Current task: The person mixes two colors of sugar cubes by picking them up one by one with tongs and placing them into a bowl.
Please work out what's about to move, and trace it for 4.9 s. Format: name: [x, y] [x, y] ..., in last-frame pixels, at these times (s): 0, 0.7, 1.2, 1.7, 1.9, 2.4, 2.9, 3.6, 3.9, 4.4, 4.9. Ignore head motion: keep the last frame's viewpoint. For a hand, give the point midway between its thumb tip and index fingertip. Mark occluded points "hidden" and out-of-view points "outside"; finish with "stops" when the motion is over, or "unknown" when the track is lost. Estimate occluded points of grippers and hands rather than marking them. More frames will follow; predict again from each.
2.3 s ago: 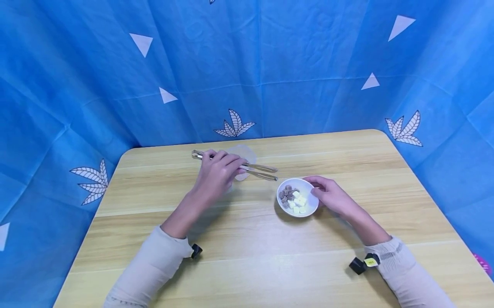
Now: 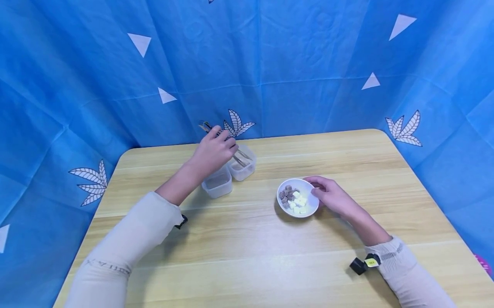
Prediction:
metal tongs: [226, 144] [236, 147] [235, 148] [229, 149] [224, 146] [212, 145] [206, 144] [218, 149] [231, 158] [244, 167] [245, 166]
brown sugar cube: [250, 168] [250, 168] [249, 167] [246, 164] [247, 163] [242, 160] [243, 157] [258, 161] [270, 171] [282, 182] [286, 189]
left hand: [229, 146] [236, 151] [236, 153] [231, 151] [226, 147] [216, 143] [213, 144] [226, 148] [238, 157] [251, 167] [252, 166]

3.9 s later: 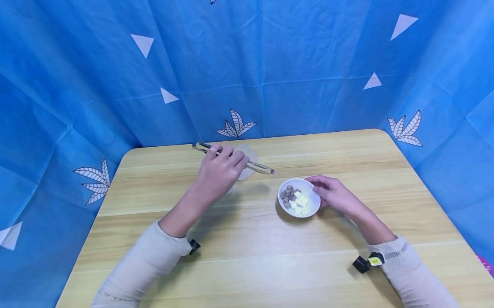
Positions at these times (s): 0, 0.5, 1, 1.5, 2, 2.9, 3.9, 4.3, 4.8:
metal tongs: [233, 158] [246, 168] [247, 167] [239, 161] [230, 162] [228, 176] [234, 194] stops
brown sugar cube: [272, 171] [283, 182] [287, 188] hidden hidden hidden hidden hidden hidden
left hand: [241, 157] [253, 167] [254, 166] [247, 161] [238, 160] [233, 173] [239, 191] [239, 197] [237, 199]

